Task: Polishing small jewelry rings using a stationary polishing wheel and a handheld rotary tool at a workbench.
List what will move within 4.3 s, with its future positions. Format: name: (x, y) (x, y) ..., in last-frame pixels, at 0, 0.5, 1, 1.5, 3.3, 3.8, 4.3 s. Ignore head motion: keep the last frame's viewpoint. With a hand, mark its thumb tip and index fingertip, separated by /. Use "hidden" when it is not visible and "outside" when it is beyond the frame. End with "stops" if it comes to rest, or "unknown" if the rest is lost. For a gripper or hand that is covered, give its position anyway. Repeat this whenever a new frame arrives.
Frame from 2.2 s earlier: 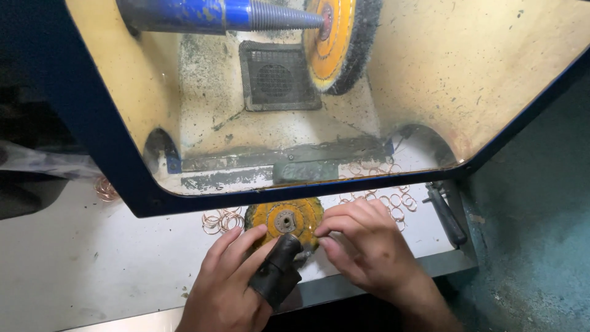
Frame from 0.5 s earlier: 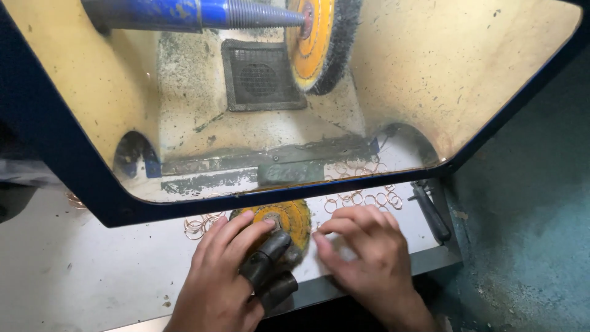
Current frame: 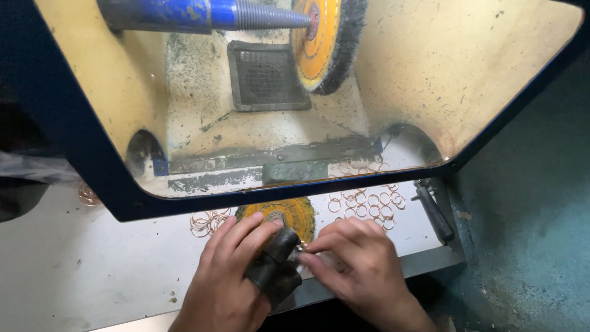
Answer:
small stack of copper rings: (301, 247) (297, 257) (299, 254) (297, 257) hidden (308, 227) (308, 231)
left hand: (270, 282)/(282, 236) (275, 275)/(285, 247) (273, 279)/(281, 258) (285, 275)/(285, 252) (290, 281)/(269, 233) (311, 241)/(291, 224) (309, 252)/(302, 214)
right hand: (301, 255)/(311, 249) (292, 267)/(300, 260) (300, 262)/(305, 260) (333, 247)/(338, 232) outside/(344, 313) (340, 234)/(355, 200) (331, 233)/(350, 195)

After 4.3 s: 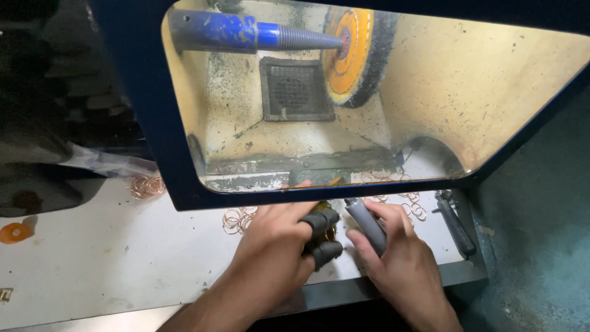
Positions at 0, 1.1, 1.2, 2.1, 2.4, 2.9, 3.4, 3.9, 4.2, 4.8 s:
gray handheld rotary tool with small buff: (367, 226) (357, 253) (357, 252) (360, 255) (359, 256) (362, 254) (366, 254) (368, 260) (367, 258) (362, 255)
small stack of copper rings: (332, 233) (323, 256) stops
left hand: (333, 253)/(327, 217) (301, 268)/(317, 249) (301, 270)/(315, 254) (310, 268)/(316, 253) (312, 268)/(317, 253) (305, 264)/(320, 244) (328, 267)/(327, 242) (321, 267)/(326, 246) (330, 270)/(330, 250) (326, 267)/(328, 245)
right hand: (353, 238)/(372, 203) (346, 262)/(350, 238) (346, 262)/(351, 238) (349, 268)/(353, 239) (350, 268)/(353, 242) (349, 264)/(352, 239) (352, 261)/(358, 239) (352, 264)/(359, 243) (352, 264)/(358, 244) (351, 263)/(354, 240)

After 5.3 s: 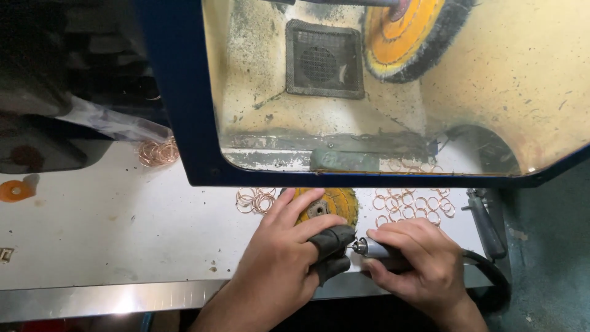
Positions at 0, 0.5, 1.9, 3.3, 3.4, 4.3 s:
gray handheld rotary tool with small buff: (380, 249) (384, 249) (383, 247) (383, 248) (381, 249) (435, 246)
right hand: (367, 259)/(374, 234) (367, 257)/(378, 234) (368, 258)/(375, 231) (368, 259)/(374, 232) (366, 258)/(374, 233) (415, 251)/(434, 231)

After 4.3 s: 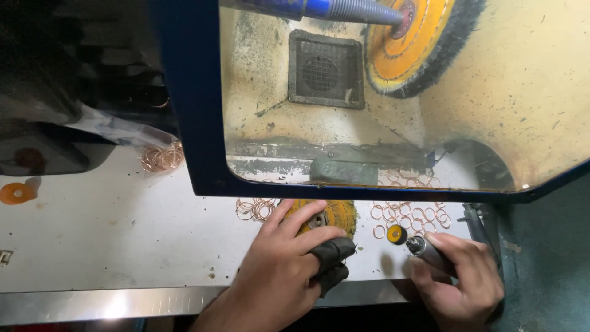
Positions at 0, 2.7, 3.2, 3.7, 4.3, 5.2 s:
small stack of copper rings: hidden (254, 213) (243, 208) (232, 203) stops
left hand: (335, 266)/(345, 252) (255, 228)/(252, 217) (241, 223)/(243, 205) (237, 228)/(237, 207) (226, 234)/(230, 201) (287, 291)/(311, 262)
right hand: (413, 259)/(431, 240) outside/(226, 317) unknown

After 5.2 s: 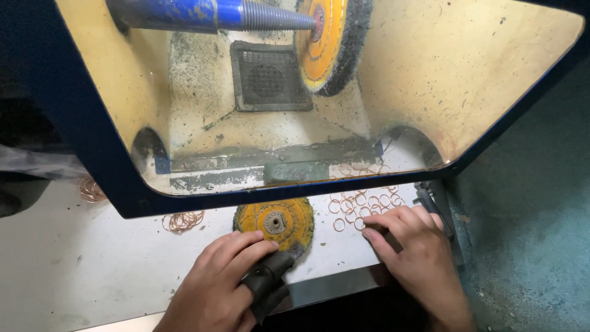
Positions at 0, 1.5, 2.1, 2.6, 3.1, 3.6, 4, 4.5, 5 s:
small stack of copper rings: (360, 223) (380, 206) (386, 221) (346, 241) (294, 255) stops
left hand: (252, 299)/(272, 266) (248, 294)/(275, 255) (249, 298)/(276, 257) (248, 301)/(274, 256) (278, 290)/(275, 240) (280, 272)/(284, 245) (295, 271)/(286, 248) stops
right hand: (365, 235)/(367, 224) (384, 214)/(383, 207) (376, 227)/(380, 210) (342, 247)/(351, 241) (305, 260)/(293, 244) (294, 262)/(311, 246) (368, 203)/(360, 190) (385, 191)/(382, 180) (390, 189)/(385, 172)

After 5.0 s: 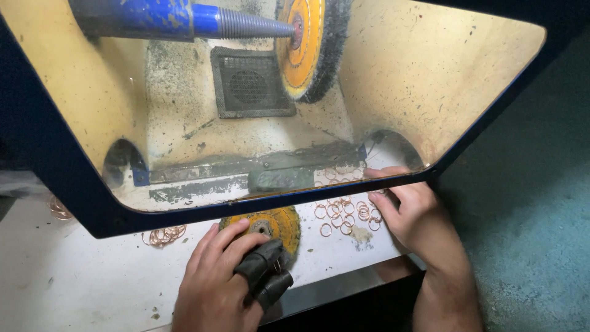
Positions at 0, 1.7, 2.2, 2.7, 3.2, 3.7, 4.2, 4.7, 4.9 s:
gray handheld rotary tool with small buff: hidden hidden hidden hidden (337, 219) (347, 217) (350, 246) (323, 252) (323, 251)
small stack of copper rings: (277, 266) (282, 264) (280, 265) (277, 265) (294, 234) (297, 245) (294, 252) (290, 259) (290, 258)
left hand: (280, 279)/(271, 260) (280, 279)/(278, 257) (278, 278)/(270, 248) (272, 277)/(269, 251) (297, 245)/(290, 225) (286, 263)/(288, 244) (284, 275)/(277, 263) (258, 286)/(268, 274) (264, 284)/(270, 272)
right hand: (373, 193)/(368, 176) (325, 296)/(320, 288) unknown

